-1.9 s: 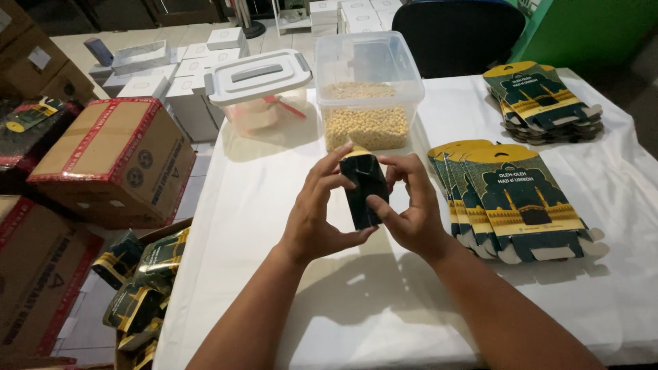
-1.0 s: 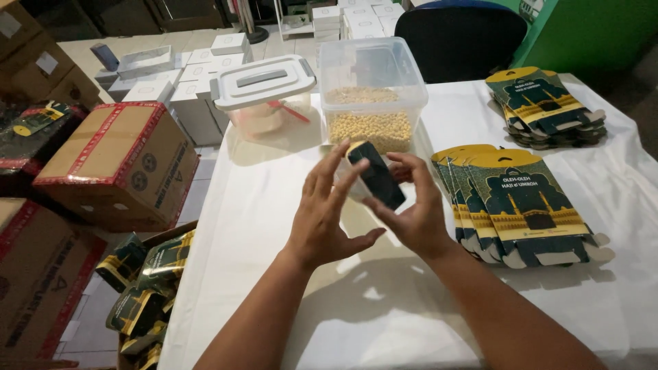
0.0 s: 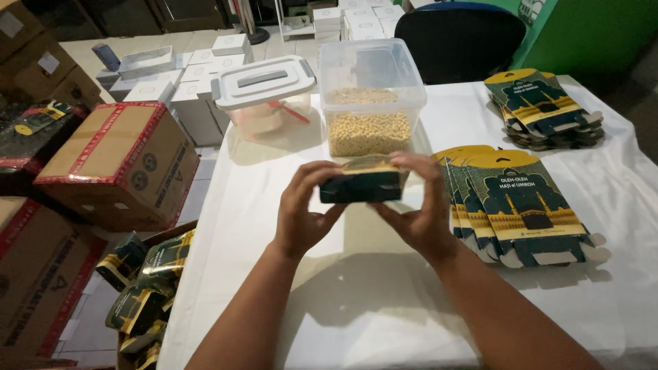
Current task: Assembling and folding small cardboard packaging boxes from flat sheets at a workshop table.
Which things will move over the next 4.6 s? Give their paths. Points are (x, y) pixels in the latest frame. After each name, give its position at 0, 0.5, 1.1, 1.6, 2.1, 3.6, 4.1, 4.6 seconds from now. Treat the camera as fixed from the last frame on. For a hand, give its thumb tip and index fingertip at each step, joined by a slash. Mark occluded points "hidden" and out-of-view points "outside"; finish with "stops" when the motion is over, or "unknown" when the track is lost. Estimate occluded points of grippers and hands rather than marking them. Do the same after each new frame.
green and yellow cardboard gift box: (361, 183) (366, 152) (356, 186) (355, 188) (355, 193) stops
left hand: (352, 197)/(339, 171) (334, 175)/(290, 145) (369, 215)/(319, 145) (357, 208)/(332, 153) (373, 217)/(329, 150) (316, 175)/(320, 155) (346, 193)/(324, 189) (326, 177)/(326, 193)
right hand: (366, 203)/(397, 164) (397, 170)/(421, 142) (407, 203)/(382, 154) (392, 182)/(393, 179) (401, 200)/(396, 185) (373, 192)/(384, 168) (361, 201)/(376, 178) (381, 184)/(375, 175)

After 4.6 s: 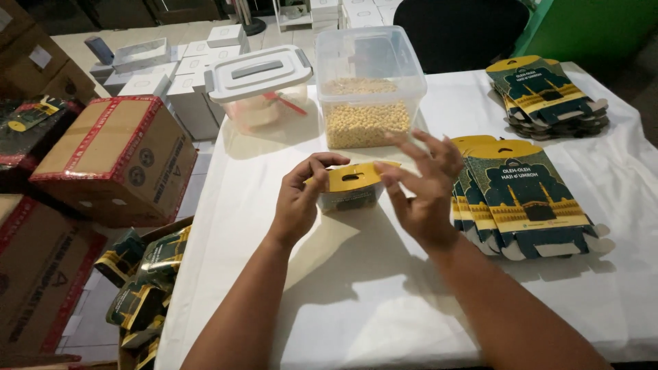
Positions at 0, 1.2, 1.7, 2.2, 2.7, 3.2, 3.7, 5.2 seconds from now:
green and yellow cardboard gift box: (351, 186) (142, 204) (163, 252) stops
green and yellow cardboard gift box: (532, 198) (532, 198) (532, 198) (532, 198) (532, 201) (546, 188) (426, 146) (367, 174)
left hand: (324, 170)/(324, 186) (128, 250)/(103, 240) (112, 284)/(112, 277) (271, 181)/(261, 153) (367, 206)/(363, 186) (367, 209)/(364, 187) (306, 165)/(359, 175) (381, 214)/(325, 142)
right hand: (381, 176)/(375, 167) (350, 239)/(341, 211) (353, 239)/(343, 212) (350, 224)/(352, 196) (476, 194)/(501, 175) (535, 195)/(529, 176) (448, 144)/(434, 149) (388, 186)/(391, 168)

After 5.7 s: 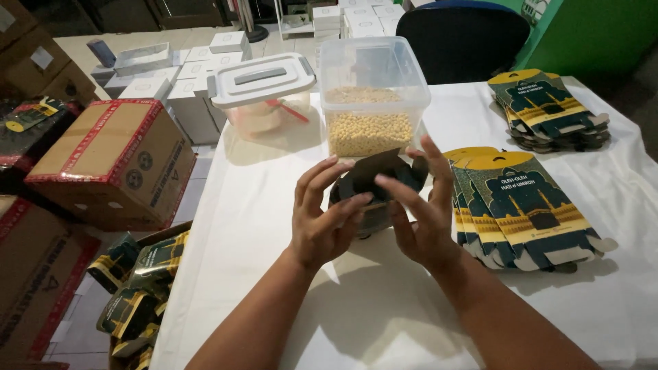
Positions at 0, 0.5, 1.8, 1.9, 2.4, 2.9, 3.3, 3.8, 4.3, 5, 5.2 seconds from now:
green and yellow cardboard gift box: (374, 192) (363, 193) (370, 199) (367, 198) (360, 185) (384, 180) (376, 181) (373, 178) (367, 177) (388, 192) (387, 190)
left hand: (363, 212)/(370, 197) (349, 194)/(346, 174) (375, 236)/(367, 217) (373, 232)/(364, 214) (329, 193)/(301, 143) (382, 217)/(363, 175) (383, 235)/(371, 191) (374, 223)/(361, 206) (362, 198)/(345, 174) (372, 204)/(376, 187) (369, 203)/(374, 182)
right hand: (395, 200)/(377, 183) (411, 200)/(391, 180) (375, 219)/(383, 213) (368, 217)/(368, 213) (375, 208)/(399, 190) (400, 181)/(392, 175) (379, 218)/(380, 212) (381, 219)/(371, 203) (379, 262)/(362, 204) (372, 202)/(382, 191) (371, 197)/(378, 195)

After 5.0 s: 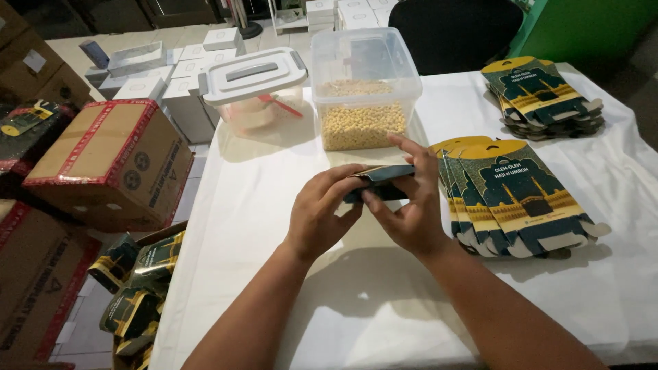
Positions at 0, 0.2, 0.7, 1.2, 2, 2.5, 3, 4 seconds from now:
green and yellow cardboard gift box: (378, 183) (377, 181) (376, 179) (373, 179) (354, 181) (351, 183) (347, 182) (349, 175)
left hand: (364, 196)/(367, 178) (362, 195)/(365, 174) (372, 199)/(370, 173) (366, 198)/(370, 166) (355, 193)/(354, 182) (363, 202)/(356, 188) (359, 194)/(345, 191) (330, 182)/(282, 140)
right hand: (363, 194)/(374, 182) (363, 189)/(370, 187) (367, 186)/(376, 189) (365, 187)/(376, 194) (368, 194)/(361, 173) (362, 189)/(357, 181) (357, 204)/(362, 173) (368, 195)/(399, 151)

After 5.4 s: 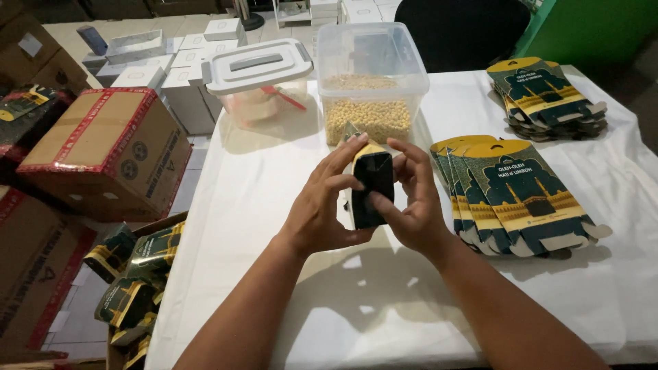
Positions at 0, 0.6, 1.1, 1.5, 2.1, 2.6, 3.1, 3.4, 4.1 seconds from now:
green and yellow cardboard gift box: (369, 185) (368, 179) (365, 169) (366, 184) (367, 181) (364, 139) (375, 169) (357, 174) (374, 185)
left hand: (379, 218)/(360, 187) (391, 217)/(363, 173) (372, 212)/(326, 133) (376, 226)/(348, 162) (360, 198)/(351, 167) (323, 161)/(288, 132) (369, 194)/(331, 133) (385, 221)/(331, 129) (364, 210)/(365, 148)
right hand: (371, 197)/(394, 141) (379, 180)/(390, 138) (369, 191)/(393, 141) (355, 217)/(387, 146) (361, 203)/(392, 159) (391, 169)/(420, 131) (398, 168)/(421, 129) (386, 197)/(381, 137) (418, 171)/(422, 169)

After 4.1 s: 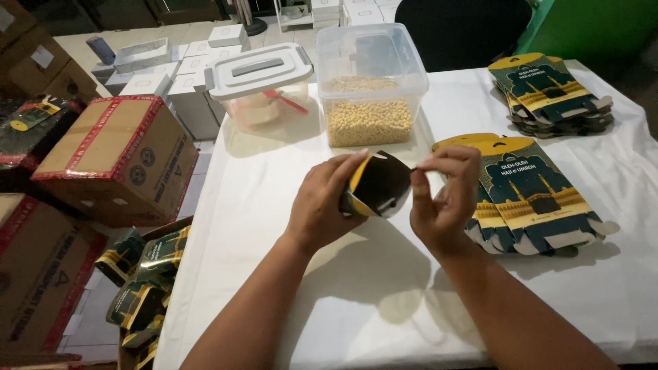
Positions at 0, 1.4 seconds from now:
green and yellow cardboard gift box: (374, 185) (354, 192)
left hand: (366, 210)/(364, 149) (323, 178)/(325, 161)
right hand: (417, 170)/(421, 168) (372, 188)/(397, 152)

